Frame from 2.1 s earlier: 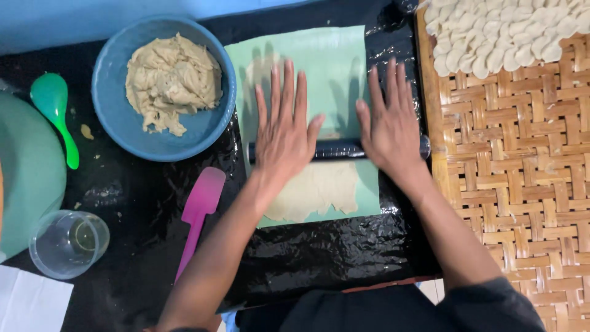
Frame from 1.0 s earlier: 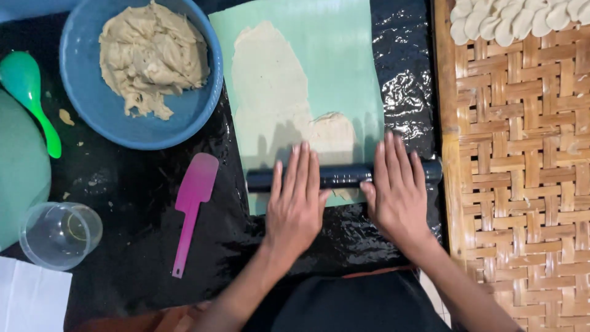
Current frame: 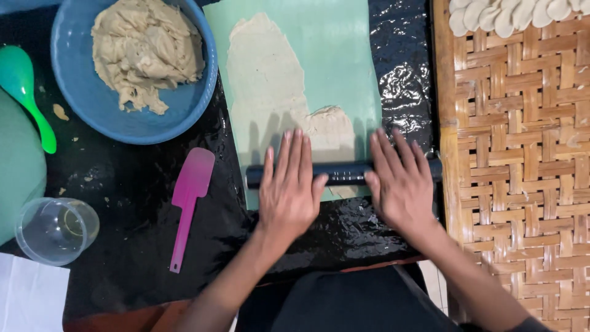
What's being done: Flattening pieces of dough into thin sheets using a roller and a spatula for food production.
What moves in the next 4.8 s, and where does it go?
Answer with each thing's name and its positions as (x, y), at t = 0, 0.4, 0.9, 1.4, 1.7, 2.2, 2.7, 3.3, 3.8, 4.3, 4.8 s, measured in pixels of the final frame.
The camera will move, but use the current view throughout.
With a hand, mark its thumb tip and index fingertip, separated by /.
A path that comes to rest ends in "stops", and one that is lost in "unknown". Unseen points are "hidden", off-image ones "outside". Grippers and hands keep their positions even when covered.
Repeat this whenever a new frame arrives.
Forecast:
black rolling pin: (343, 173) (346, 185) (341, 146) (340, 171) (341, 147) (340, 140) (338, 145) (337, 98) (341, 138) (331, 185) (334, 149)
light green mat: (297, 98) (297, 98) (297, 98) (297, 98) (297, 98) (297, 98) (297, 98) (297, 98) (309, 134) (306, 144) (306, 144)
flattened dough sheet: (278, 115) (278, 115) (278, 115) (278, 115) (278, 115) (278, 115) (278, 115) (278, 115) (297, 167) (299, 175) (299, 175)
left hand: (324, 175)/(304, 136) (315, 203)/(310, 171) (322, 136)/(294, 92) (293, 192)/(301, 163) (322, 147)/(294, 106) (323, 141)/(293, 89) (296, 160)/(284, 126) (309, 46)/outside (310, 164)/(311, 130) (301, 203)/(303, 175) (318, 130)/(298, 85)
right hand: (369, 169)/(376, 135) (370, 189)/(386, 153) (367, 120)/(379, 84) (362, 179)/(380, 143) (360, 138)/(371, 103) (355, 126)/(374, 85) (345, 155)/(362, 115) (344, 37)/outside (364, 66)/(370, 18) (365, 196)/(373, 161) (364, 133)/(379, 92)

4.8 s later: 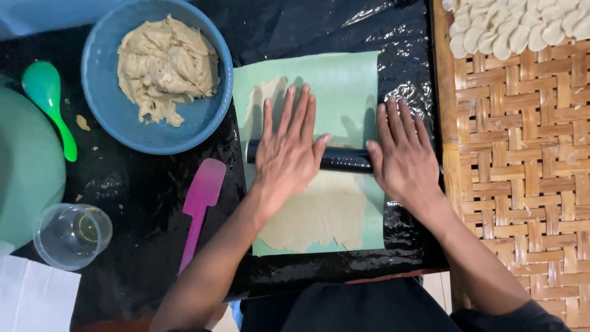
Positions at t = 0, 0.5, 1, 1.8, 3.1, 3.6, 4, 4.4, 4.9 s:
black rolling pin: (341, 160) (340, 180) (342, 139) (328, 173) (334, 148) (336, 108) (333, 108) (333, 179) (331, 132)
left hand: (326, 141)/(308, 99) (317, 191)/(307, 152) (331, 100)/(305, 53) (306, 190)/(305, 159) (321, 151)/(308, 112) (328, 62)/(299, 17) (311, 129)/(311, 97) (307, 193)/(307, 166) (322, 108)/(301, 61)
right hand: (370, 145)/(384, 107) (366, 193)/(376, 160) (373, 103)/(380, 68) (372, 174)/(382, 151) (360, 154)/(380, 116) (373, 56)/(392, 17) (394, 43)/(397, 29) (357, 182)/(367, 152) (361, 98)/(373, 57)

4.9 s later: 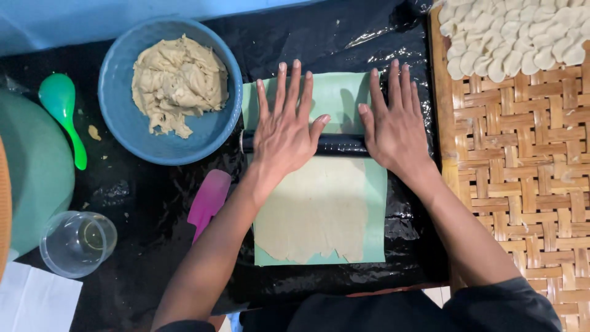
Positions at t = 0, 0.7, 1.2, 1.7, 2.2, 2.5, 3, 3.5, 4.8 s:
black rolling pin: (334, 144) (333, 134) (334, 119) (317, 116) (320, 112) (324, 115) (335, 119) stops
pink spatula: (205, 211) (205, 211) (205, 211) (199, 222) (141, 155) (151, 99) (166, 94) (169, 93) (168, 104)
left hand: (327, 121)/(307, 77) (328, 100)/(304, 55) (257, 162)/(239, 143) (200, 249)/(189, 245) (150, 174)/(127, 164) (147, 110)/(149, 113) (168, 97)/(168, 103) (185, 99)/(168, 94) (182, 112)/(166, 108)
right hand: (363, 112)/(375, 75) (360, 93)/(376, 56) (357, 65)/(366, 55) (334, 87)/(343, 73) (323, 117)/(331, 75) (318, 107)/(329, 70) (232, 94)/(233, 52) stops

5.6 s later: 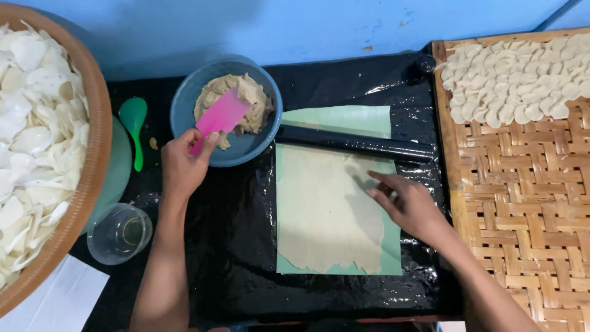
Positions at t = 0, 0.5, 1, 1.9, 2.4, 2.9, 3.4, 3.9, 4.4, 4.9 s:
black rolling pin: (352, 144) (352, 144) (352, 144) (352, 144) (352, 144) (352, 144) (352, 144) (352, 144) (392, 146) (361, 204)
pink spatula: (206, 127) (254, 176) (340, 207) (345, 198) (332, 208) (326, 208) (331, 208) (241, 202) (225, 210) (230, 203)
small lump of dough: (245, 92) (302, 144) (389, 200) (394, 201) (377, 208) (378, 208) (375, 207) stops
left hand: (217, 135)/(208, 142) (265, 182)/(252, 186) (322, 215)/(346, 198) (336, 203)/(373, 178) (329, 210)/(364, 195) (318, 209)/(355, 193) (325, 212)/(359, 197) (253, 219)/(264, 191) (269, 204)/(261, 179) (359, 219)/(364, 190)
right hand: (371, 195)/(370, 173) (397, 277)/(402, 242) (396, 244)/(404, 210) (407, 240)/(408, 216) (411, 242)/(409, 220) (400, 244)/(402, 216) (396, 243)/(399, 216) (414, 171)/(418, 138) (435, 184)/(450, 154) (407, 226)/(405, 191)

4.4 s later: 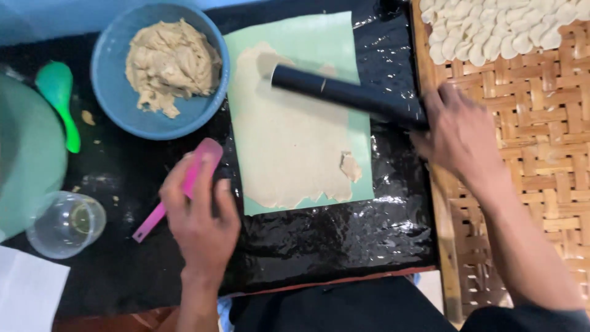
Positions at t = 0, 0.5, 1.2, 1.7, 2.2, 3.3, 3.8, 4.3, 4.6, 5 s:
black rolling pin: (361, 98) (331, 166) (332, 140) (326, 162) (331, 157) (334, 194) (331, 186) (328, 156) (330, 179) (330, 189)
left hand: (220, 181)/(204, 154) (328, 185)/(332, 153) (342, 116)/(323, 80) (332, 180)/(331, 148) (343, 160)/(325, 118) (318, 209)/(322, 185) (321, 205)/(319, 176) (330, 156)/(310, 117) (328, 200)/(317, 166) (319, 208)/(325, 185)
right hand: (411, 138)/(427, 103) (381, 187)/(378, 150) (383, 101)/(403, 74) (383, 141)/(387, 128) (376, 122)/(389, 89) (386, 220)/(389, 190) (372, 202)/(383, 167) (374, 146)/(390, 113) (375, 195)/(394, 162) (379, 210)/(392, 179)

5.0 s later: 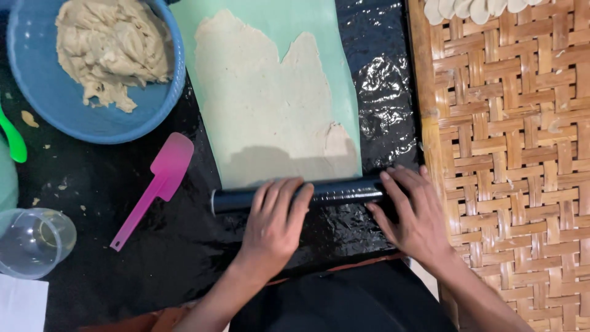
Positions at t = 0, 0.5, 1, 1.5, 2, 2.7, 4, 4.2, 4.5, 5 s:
black rolling pin: (313, 194) (309, 155) (310, 163) (304, 144) (304, 163) (296, 108) (297, 179) (300, 185) (302, 153) (298, 170)
left hand: (304, 211)/(309, 187) (318, 139)/(287, 99) (324, 171)/(307, 131) (322, 138)/(294, 98) (314, 181)/(303, 139) (307, 56)/(271, 6) (301, 189)/(310, 162) (309, 198)/(316, 166) (334, 147)/(314, 98) (311, 189)/(309, 151)
right hand: (370, 204)/(383, 172) (359, 128)/(371, 88) (362, 133)/(378, 94) (347, 134)/(363, 89) (348, 163)/(370, 119) (341, 53)/(355, 15) (365, 138)/(376, 95) (348, 196)/(356, 160) (347, 144)/(366, 102) (344, 181)/(373, 137)

